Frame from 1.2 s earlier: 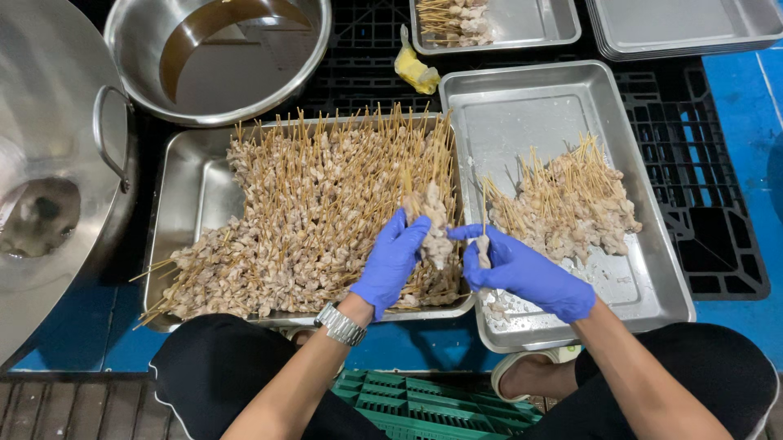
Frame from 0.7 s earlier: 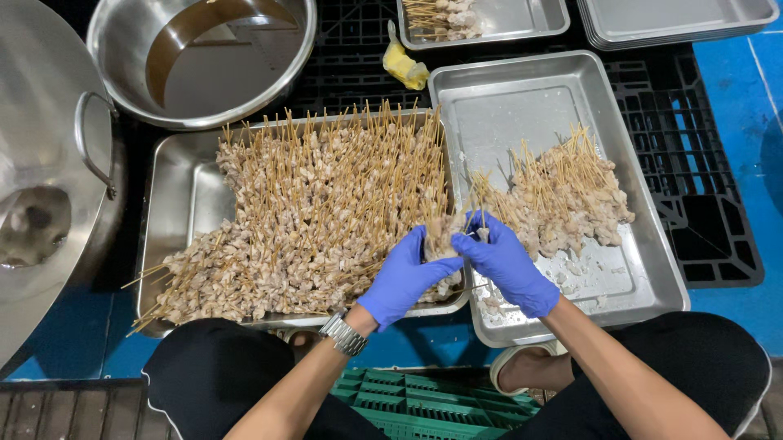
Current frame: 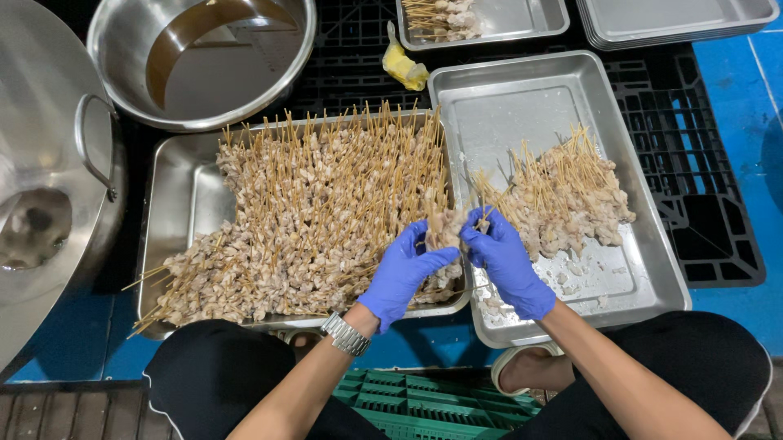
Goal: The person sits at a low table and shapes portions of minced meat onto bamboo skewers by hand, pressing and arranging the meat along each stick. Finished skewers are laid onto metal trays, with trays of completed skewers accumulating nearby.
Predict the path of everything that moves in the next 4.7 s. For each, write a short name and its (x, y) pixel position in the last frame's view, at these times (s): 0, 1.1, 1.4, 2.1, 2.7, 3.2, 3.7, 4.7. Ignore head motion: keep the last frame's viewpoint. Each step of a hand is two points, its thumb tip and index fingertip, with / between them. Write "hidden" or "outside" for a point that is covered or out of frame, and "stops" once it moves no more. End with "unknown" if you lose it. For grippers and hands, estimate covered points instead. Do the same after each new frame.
small bunch of meat skewers: (482, 225) (490, 227) (485, 230) (485, 228) (472, 240) (475, 235) stops
left hand: (450, 254)/(442, 225) (453, 258)/(439, 227) (453, 258)/(438, 230) (443, 248)/(438, 222) (436, 244)/(440, 220) (446, 244)/(446, 220) (433, 235)/(431, 218) (433, 237)/(435, 221)
right hand: (466, 233)/(468, 225) (466, 227)/(462, 218) (460, 230)/(459, 226) (459, 229)/(462, 220) (447, 249)/(449, 222) (457, 244)/(455, 221) (460, 230)/(461, 231) (468, 220)/(463, 220)

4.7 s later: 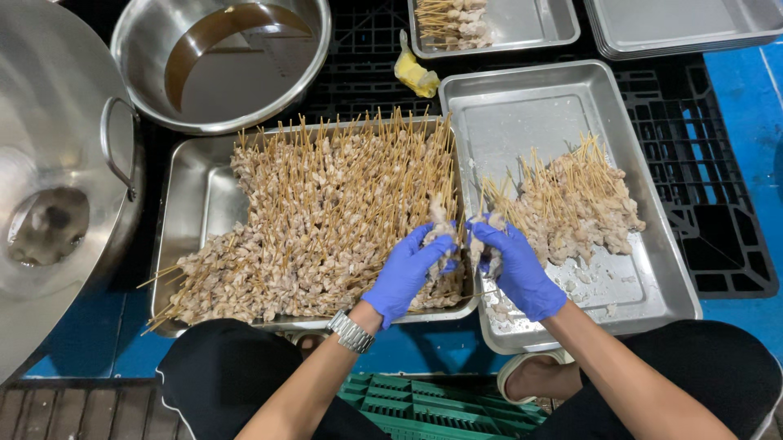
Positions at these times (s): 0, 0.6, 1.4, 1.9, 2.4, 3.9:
bunch of meat skewers: (440, 227) (449, 249) (449, 256) (443, 232) (450, 231) (452, 242)
left hand: (442, 242)/(445, 226) (460, 262)/(446, 238) (456, 253)/(467, 245) (443, 246)/(442, 227) (451, 252)/(442, 224) (451, 253)/(446, 240)
right hand: (477, 226)/(472, 227) (471, 242)/(470, 229) (472, 239)/(471, 231) (473, 243)/(471, 238) (459, 251)/(462, 235) (475, 246)/(477, 239)

